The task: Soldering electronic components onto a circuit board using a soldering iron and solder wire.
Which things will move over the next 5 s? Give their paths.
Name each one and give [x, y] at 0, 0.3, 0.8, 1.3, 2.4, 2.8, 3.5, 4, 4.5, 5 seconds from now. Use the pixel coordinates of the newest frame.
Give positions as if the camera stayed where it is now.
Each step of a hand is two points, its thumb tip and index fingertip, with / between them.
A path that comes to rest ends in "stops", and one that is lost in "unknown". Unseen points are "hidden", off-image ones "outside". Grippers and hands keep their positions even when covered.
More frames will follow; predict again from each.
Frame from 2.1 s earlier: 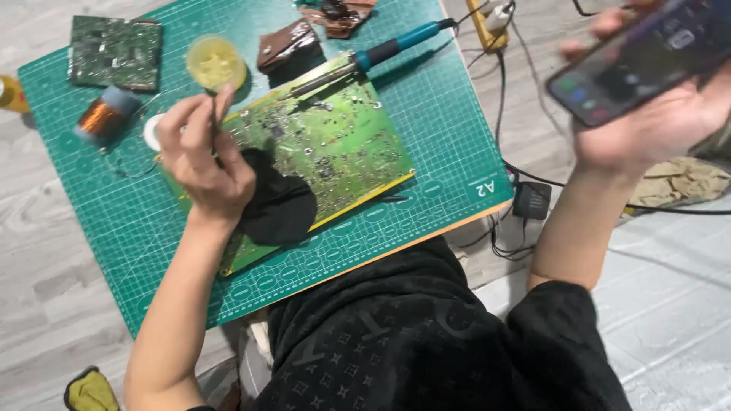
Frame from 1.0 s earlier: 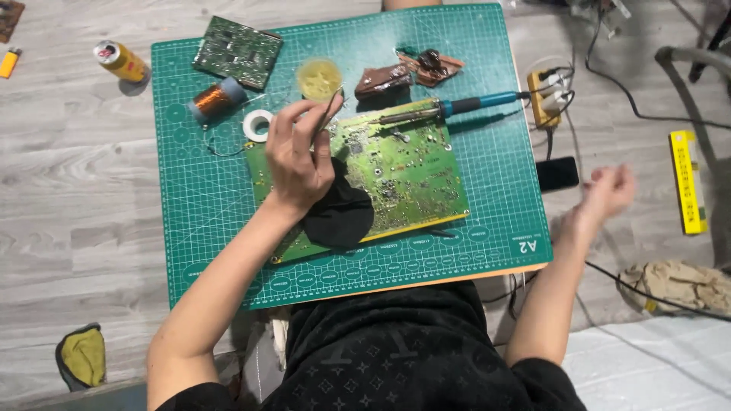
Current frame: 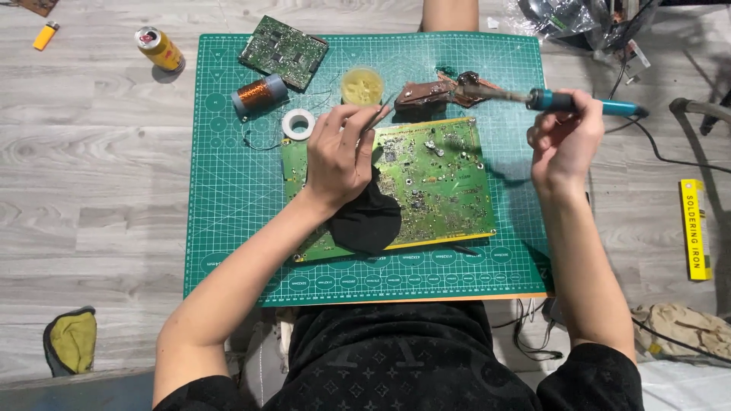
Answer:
teal soldering iron: [544, 100] [531, 125] [524, 126] [525, 126] [527, 126] [519, 127] stops
metal tweezers: [376, 116] [392, 123] [398, 134] [399, 136] [398, 138] [401, 142] [405, 148] stops
left hand: [374, 129]/[378, 105] [380, 131]/[392, 120] [386, 136]/[397, 127] [388, 135]/[404, 127] [386, 134]/[399, 128] [391, 138]/[403, 133] [394, 144]/[409, 137] stops
right hand: [584, 94]/[563, 95] [572, 102]/[545, 114] [555, 102]/[534, 115] [556, 103]/[537, 117] [559, 104]/[541, 117] [547, 105]/[530, 119] stops

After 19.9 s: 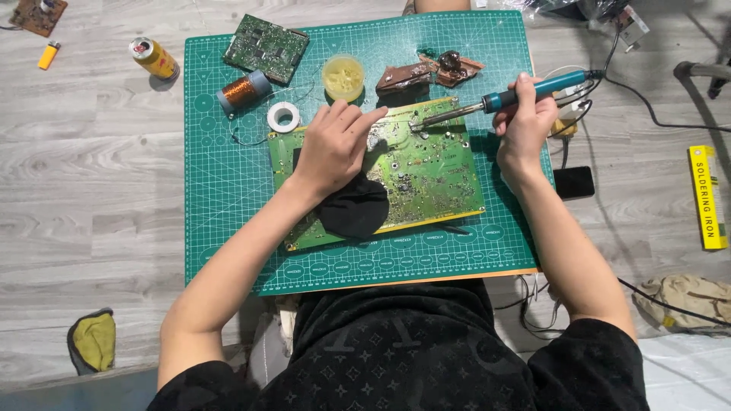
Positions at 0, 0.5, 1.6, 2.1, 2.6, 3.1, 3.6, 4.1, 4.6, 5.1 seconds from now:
teal soldering iron: [499, 100] [494, 100] [504, 94] [507, 92] [518, 95] [521, 93] [523, 88] [568, 44] [554, 63] [556, 63]
metal tweezers: [379, 121] [379, 112] [323, 115] [362, 112] [388, 135] [396, 133] [387, 127] [392, 130] [401, 131] [409, 131]
black cloth: [354, 207] [354, 207] [312, 220] [330, 217] stops
left hand: [367, 126]/[384, 105] [374, 122]/[383, 109] [309, 136]/[313, 122] [354, 126]/[358, 112] [376, 141]/[383, 127] [383, 140]/[388, 133] [375, 136]/[382, 125] [390, 131]/[399, 121] [395, 128]/[404, 121] [399, 126]/[410, 118]
right hand: [526, 76]/[515, 90] [519, 76]/[506, 90] [534, 70]/[520, 84] [536, 70]/[522, 83] [553, 68]/[537, 83] [554, 66]/[538, 84] [557, 66]/[542, 80] [589, 19]/[595, 38] [583, 36]/[584, 59] [583, 35]/[585, 60]

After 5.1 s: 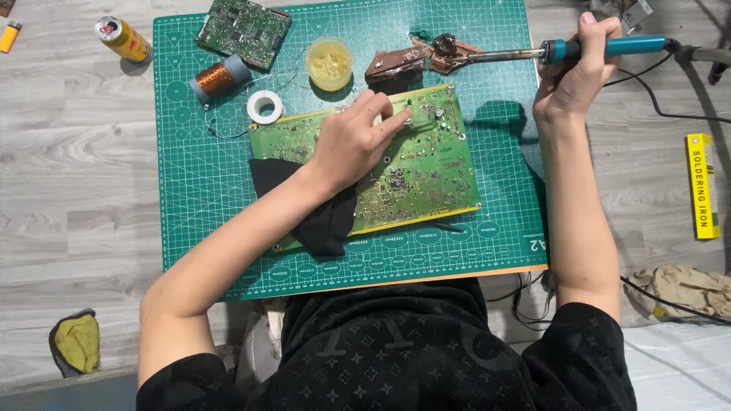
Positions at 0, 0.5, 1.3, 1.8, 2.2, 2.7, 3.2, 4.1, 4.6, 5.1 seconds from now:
teal soldering iron: [560, 50] [561, 48] [550, 65] [546, 64] [533, 68] [532, 68] stops
metal tweezers: [405, 123] [415, 123] [388, 110] [391, 100] [388, 111] [406, 123] [407, 128] [407, 127] [394, 111] [392, 110]
left hand: [396, 118]/[407, 110] [398, 125]/[414, 112] [382, 115]/[389, 103] [386, 111]/[386, 95] [385, 117]/[388, 107] [393, 122]/[405, 107] [396, 128]/[408, 113] [399, 124]/[401, 120] [387, 116]/[389, 109] [385, 116]/[387, 110]
right hand: [588, 21]/[589, 48] [589, 20]/[590, 45] [568, 36]/[571, 52] [570, 30]/[573, 49] [553, 35]/[559, 53] [550, 35]/[556, 56] [544, 35]/[551, 56] [536, 37]/[539, 54] [544, 32]/[550, 55] [544, 34]/[549, 54]

